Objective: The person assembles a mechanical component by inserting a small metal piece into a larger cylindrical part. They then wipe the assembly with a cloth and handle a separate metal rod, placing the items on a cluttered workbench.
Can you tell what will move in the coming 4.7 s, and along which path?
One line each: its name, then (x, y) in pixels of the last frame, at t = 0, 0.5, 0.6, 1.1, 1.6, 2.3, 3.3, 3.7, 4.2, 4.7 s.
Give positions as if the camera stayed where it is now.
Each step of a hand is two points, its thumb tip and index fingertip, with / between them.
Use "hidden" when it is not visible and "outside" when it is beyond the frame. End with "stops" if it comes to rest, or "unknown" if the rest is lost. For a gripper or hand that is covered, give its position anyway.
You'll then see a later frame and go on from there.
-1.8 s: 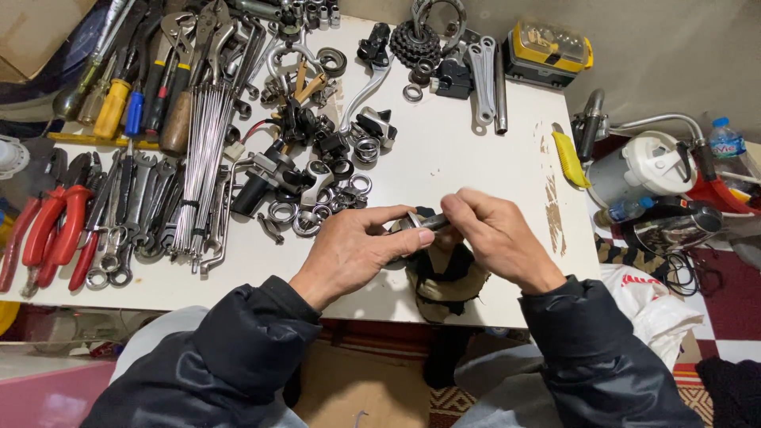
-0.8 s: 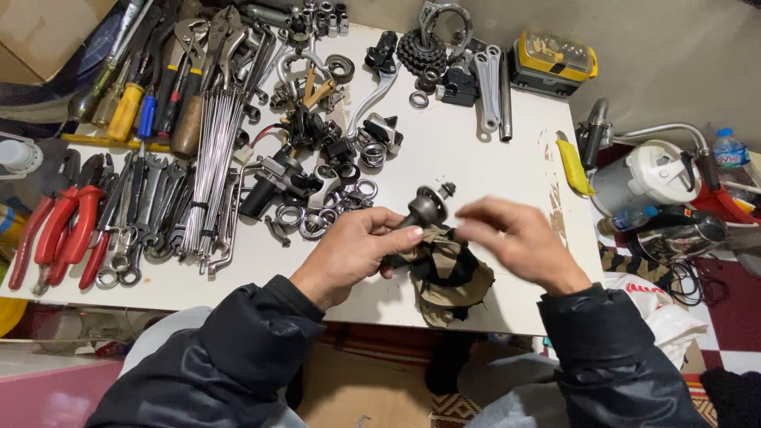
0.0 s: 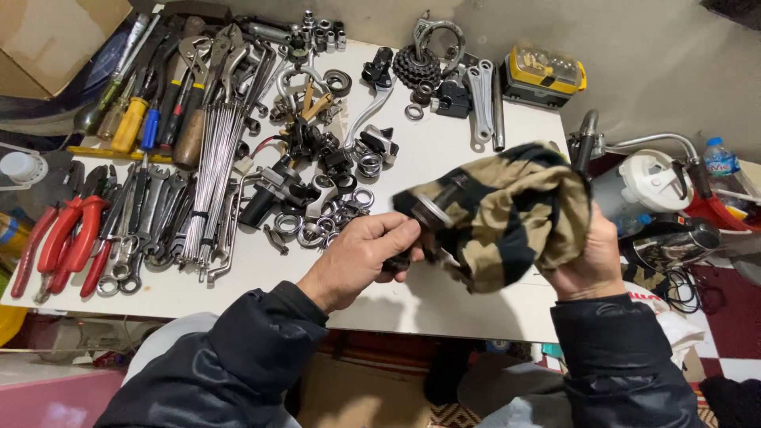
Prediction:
dark metal bottom bracket spindle: (419, 226) (416, 249) (418, 250) (427, 259) (423, 252) (431, 252) (425, 249) (430, 247) (423, 245) (426, 252)
tan and black camouflage cloth: (505, 216) (459, 271) (453, 270) (466, 263) (470, 236) (469, 242) (471, 223) (470, 255) (445, 277) (481, 227)
left hand: (415, 220)/(422, 248) (425, 245)/(439, 247) (417, 248)/(425, 242) (434, 251)/(432, 278) (424, 245)/(424, 270) (425, 248)/(424, 273) (423, 246)/(427, 269) (425, 241)/(427, 268) (421, 237)/(422, 263) (424, 245)/(425, 270)
right hand: (564, 177)/(544, 171) (463, 206)/(469, 220) (463, 199)/(462, 228) (478, 219)/(474, 225) (488, 208)/(471, 202) (504, 187)/(484, 204) (503, 198)/(486, 190) (497, 200)/(484, 197) (441, 286)/(438, 251) (492, 232)/(485, 203)

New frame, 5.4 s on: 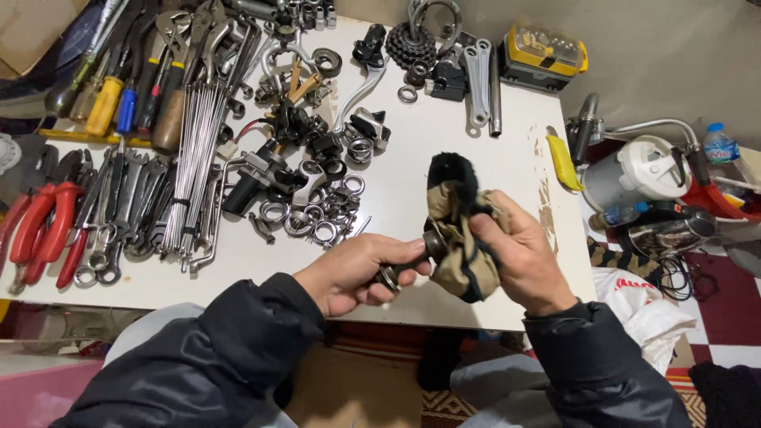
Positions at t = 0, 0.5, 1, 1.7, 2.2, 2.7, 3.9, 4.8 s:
tan and black camouflage cloth: (459, 228) (449, 234) (452, 239) (451, 245) (462, 227) (453, 224) (454, 239) (451, 234)
left hand: (426, 241)/(425, 270) (422, 251)/(413, 262) (424, 256)/(412, 265) (421, 255)/(409, 266) (429, 236)/(424, 268) (417, 234)/(415, 264) (412, 254)/(413, 274) (412, 249)/(406, 267)
right hand: (473, 216)/(468, 225) (457, 202)/(459, 227) (450, 202)/(454, 226) (445, 229)/(441, 225) (461, 219)/(453, 202) (464, 209)/(444, 198) (454, 220)/(448, 222) (453, 195)/(451, 218)

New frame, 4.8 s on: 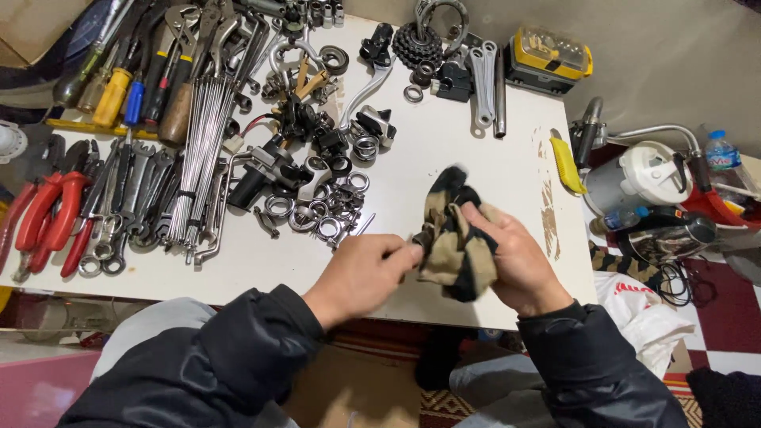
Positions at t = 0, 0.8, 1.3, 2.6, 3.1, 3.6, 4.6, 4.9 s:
dark metal bottom bracket spindle: (419, 243) (417, 250) (420, 251) (412, 252) (400, 243) (400, 257) (416, 252) (422, 245)
tan and black camouflage cloth: (455, 235) (465, 247) (465, 246) (451, 245) (493, 200) (455, 242) (461, 238) (483, 219)
left hand: (416, 249)/(409, 268) (416, 258)/(405, 260) (419, 255)/(417, 271) (412, 255)/(408, 278) (410, 232)/(411, 253) (417, 257)/(418, 264) (422, 258)/(419, 255) (416, 241)/(417, 262)
right hand: (458, 197)/(456, 220) (462, 233)/(461, 230) (461, 239)/(461, 226) (446, 221)/(456, 239) (522, 182)/(506, 171) (452, 228)/(449, 230) (448, 227)/(444, 211) (476, 208)/(472, 190)

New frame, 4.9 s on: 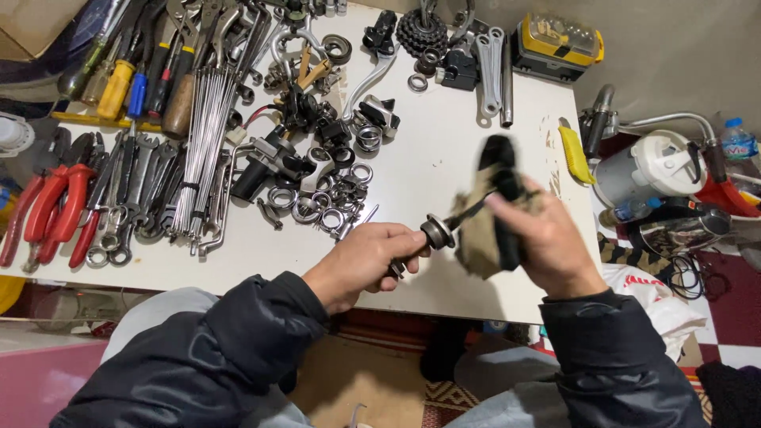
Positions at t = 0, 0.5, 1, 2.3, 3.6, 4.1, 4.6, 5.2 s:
tan and black camouflage cloth: (491, 212) (477, 218) (503, 193) (479, 209) (482, 215) (509, 199) (493, 216) (481, 223)
right hand: (484, 201)/(479, 183) (449, 225)/(456, 204) (511, 177)/(496, 163) (451, 212)/(460, 191) (453, 235)/(462, 203) (509, 176)/(496, 168) (471, 194)/(467, 192) (480, 188)/(475, 203)

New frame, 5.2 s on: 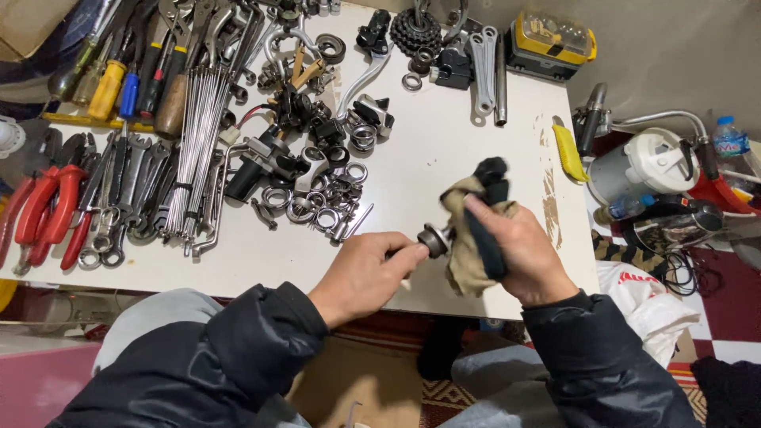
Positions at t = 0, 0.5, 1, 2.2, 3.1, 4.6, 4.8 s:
dark metal bottom bracket spindle: (426, 244) (400, 209) (393, 190) (426, 231) (421, 243) (415, 247) (419, 250)
tan and black camouflage cloth: (476, 227) (449, 239) (439, 253) (532, 202) (489, 226) (486, 215) (477, 234)
left hand: (423, 246)/(419, 264) (403, 208)/(411, 207) (402, 197)/(415, 194) (415, 225)/(429, 255) (431, 252)/(426, 247) (423, 238)/(423, 263) (426, 256)/(416, 270)
right hand: (475, 192)/(470, 206) (452, 198)/(425, 225) (425, 246)/(414, 223) (545, 191)/(537, 154) (464, 196)/(460, 221) (462, 225)/(461, 205) (445, 231)/(437, 224)

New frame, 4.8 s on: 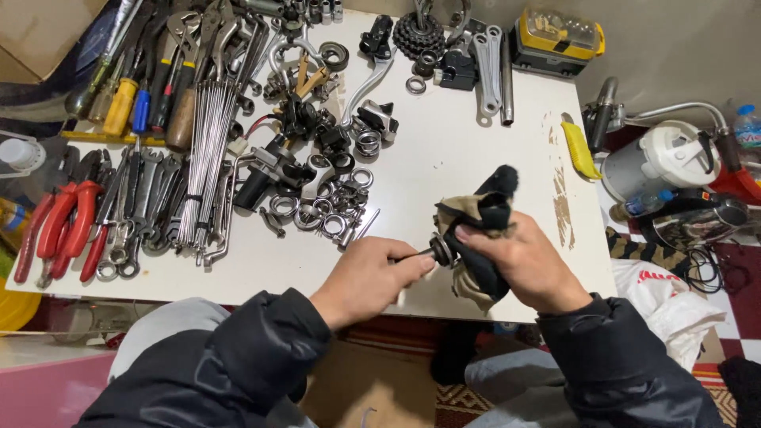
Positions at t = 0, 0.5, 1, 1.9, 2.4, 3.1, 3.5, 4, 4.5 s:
tan and black camouflage cloth: (479, 235) (480, 228) (512, 204) (474, 239) (475, 230) (474, 228) (476, 226) (478, 225) (509, 200)
left hand: (430, 259)/(421, 273) (429, 246)/(428, 273) (421, 239)/(421, 261) (428, 259)/(416, 252) (426, 255)/(424, 267) (425, 258)/(418, 244) (429, 251)/(425, 262) (435, 255)/(430, 270) (421, 238)/(427, 259)
right hand: (447, 234)/(439, 227) (455, 251)/(449, 228) (502, 172)/(495, 183) (449, 228)/(440, 223) (446, 234)/(445, 220) (436, 221)/(439, 201) (452, 230)/(457, 206) (447, 224)/(455, 203) (507, 175)/(497, 175)

